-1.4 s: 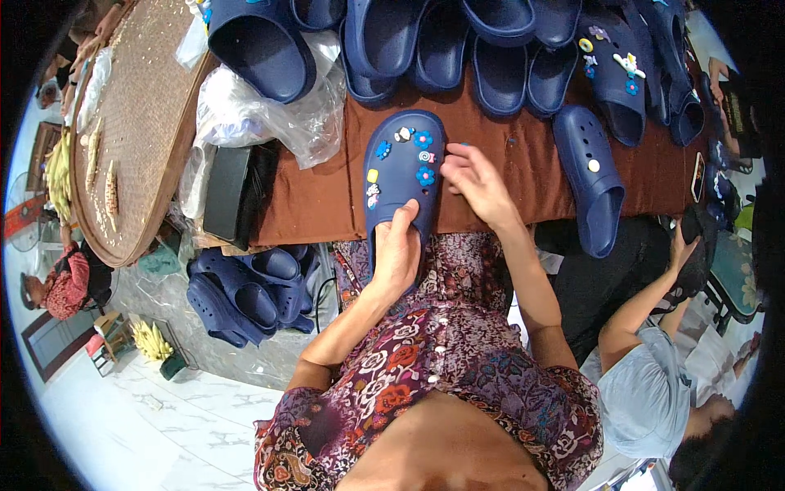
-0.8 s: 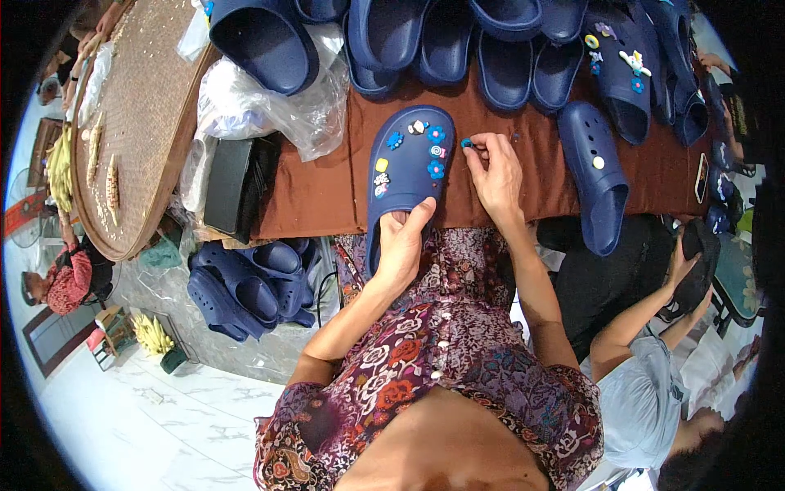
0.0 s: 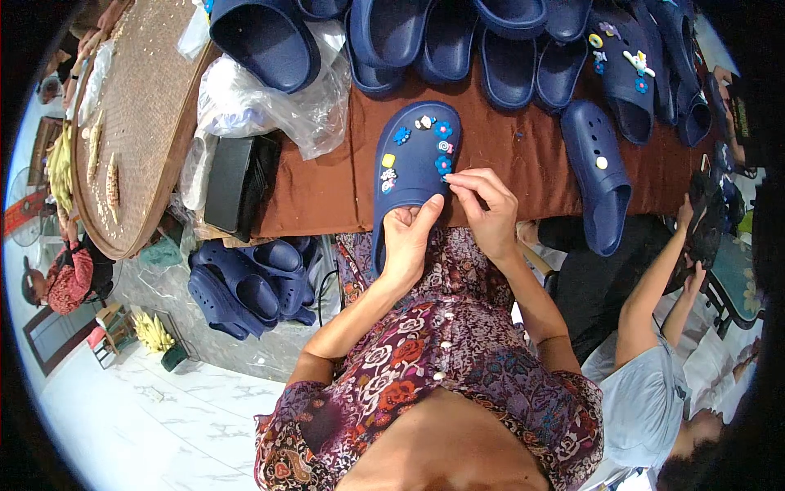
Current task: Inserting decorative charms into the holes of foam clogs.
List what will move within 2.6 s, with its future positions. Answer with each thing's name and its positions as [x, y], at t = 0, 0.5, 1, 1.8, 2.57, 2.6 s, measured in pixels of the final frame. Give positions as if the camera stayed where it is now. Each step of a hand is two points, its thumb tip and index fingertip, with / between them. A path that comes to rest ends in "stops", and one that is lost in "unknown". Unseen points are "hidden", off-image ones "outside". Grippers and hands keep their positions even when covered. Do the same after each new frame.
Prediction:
small round blue charm: [445, 179] [443, 176] [445, 179] [431, 171] [454, 154] [454, 154]
left hand: [436, 198]/[435, 189] [436, 194]/[439, 182] [437, 198]/[439, 187] [423, 189]/[427, 177] [433, 236]/[426, 198] [426, 230]/[418, 195]
right hand: [456, 187]/[452, 177] [451, 185]/[448, 176] [450, 182]/[449, 174] [430, 177]/[436, 155] [549, 185]/[578, 167] [560, 187]/[592, 172]

